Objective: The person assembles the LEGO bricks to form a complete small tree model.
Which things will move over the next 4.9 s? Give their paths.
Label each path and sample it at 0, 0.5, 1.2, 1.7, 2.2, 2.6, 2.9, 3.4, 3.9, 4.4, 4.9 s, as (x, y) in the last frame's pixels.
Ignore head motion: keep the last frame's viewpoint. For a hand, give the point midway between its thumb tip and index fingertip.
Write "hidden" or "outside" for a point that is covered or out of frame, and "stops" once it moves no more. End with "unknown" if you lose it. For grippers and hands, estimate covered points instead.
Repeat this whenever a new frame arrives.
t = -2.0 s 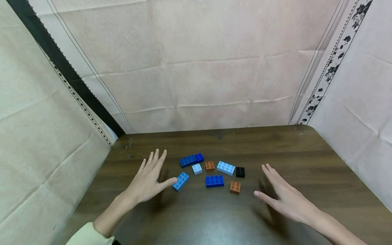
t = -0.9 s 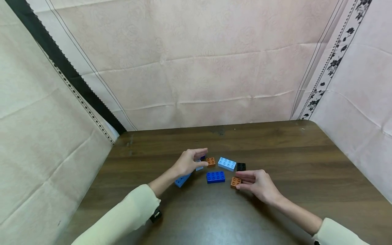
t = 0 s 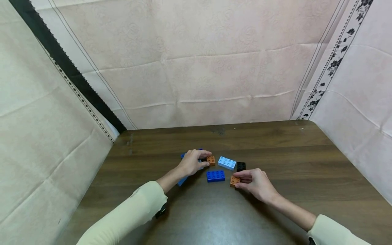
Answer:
orange 2x2 LEGO brick: (235, 181) (230, 185) (222, 188) (220, 189) (219, 190) stops
orange 2x2 LEGO brick: (211, 161) (210, 156) (211, 173) (212, 182) (215, 186) stops
left hand: (209, 159) (209, 157) (210, 172) (211, 181) (214, 185) stops
right hand: (233, 181) (228, 184) (220, 185) (217, 186) stops

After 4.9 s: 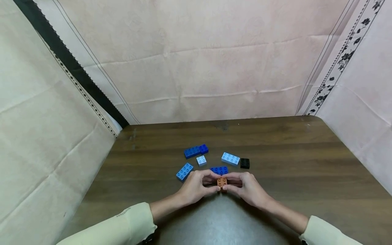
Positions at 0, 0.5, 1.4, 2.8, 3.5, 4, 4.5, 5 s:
black 2x2 LEGO brick: (245, 163) (245, 163) (245, 163) (244, 162) (231, 166) (225, 176) (222, 180) (222, 180)
right hand: (220, 183) (223, 175) (239, 161) (243, 160) (229, 167) (222, 176) (220, 179) (220, 179)

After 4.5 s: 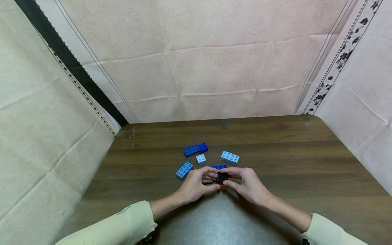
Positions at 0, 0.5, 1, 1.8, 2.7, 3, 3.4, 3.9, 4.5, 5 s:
left hand: (218, 179) (218, 179) (218, 179) (219, 179) (219, 179) (218, 179) (214, 174) (191, 162) (187, 168) (186, 168)

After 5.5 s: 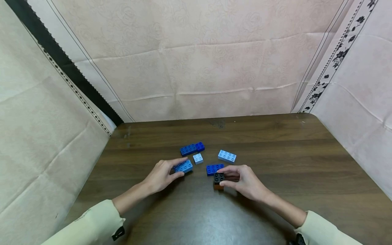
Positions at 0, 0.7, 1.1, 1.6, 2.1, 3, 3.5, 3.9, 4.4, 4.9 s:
medium blue 2x4 LEGO brick: (184, 167) (198, 170) (205, 174) (208, 176) stops
left hand: (184, 166) (198, 171) (204, 174) (208, 176) (209, 177) (216, 174) stops
right hand: (217, 179) (217, 178) (217, 178) (217, 178) (217, 178) (217, 178) (217, 178) (219, 173) (223, 153) (223, 155)

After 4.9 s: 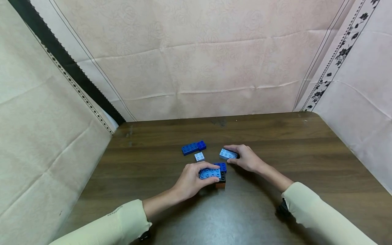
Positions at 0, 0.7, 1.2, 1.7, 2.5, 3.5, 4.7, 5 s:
light blue 2x4 LEGO brick: (228, 154) (232, 157) (236, 163) (231, 174) stops
left hand: (218, 174) (218, 174) (218, 174) (218, 174) (218, 174) (217, 173) (190, 145) (188, 145)
right hand: (224, 153) (227, 155) (230, 162) (226, 174) (219, 174) stops

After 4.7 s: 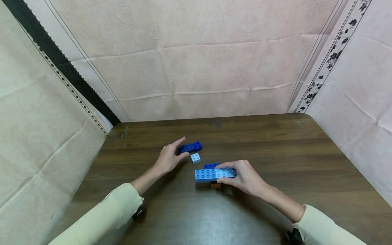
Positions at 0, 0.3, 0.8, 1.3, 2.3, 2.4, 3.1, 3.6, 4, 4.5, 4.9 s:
dark blue 2x4 LEGO brick: (186, 148) (186, 148) (186, 149) (189, 149) (209, 170) stops
left hand: (186, 146) (184, 146) (183, 149) (186, 149) (204, 170) (204, 171) stops

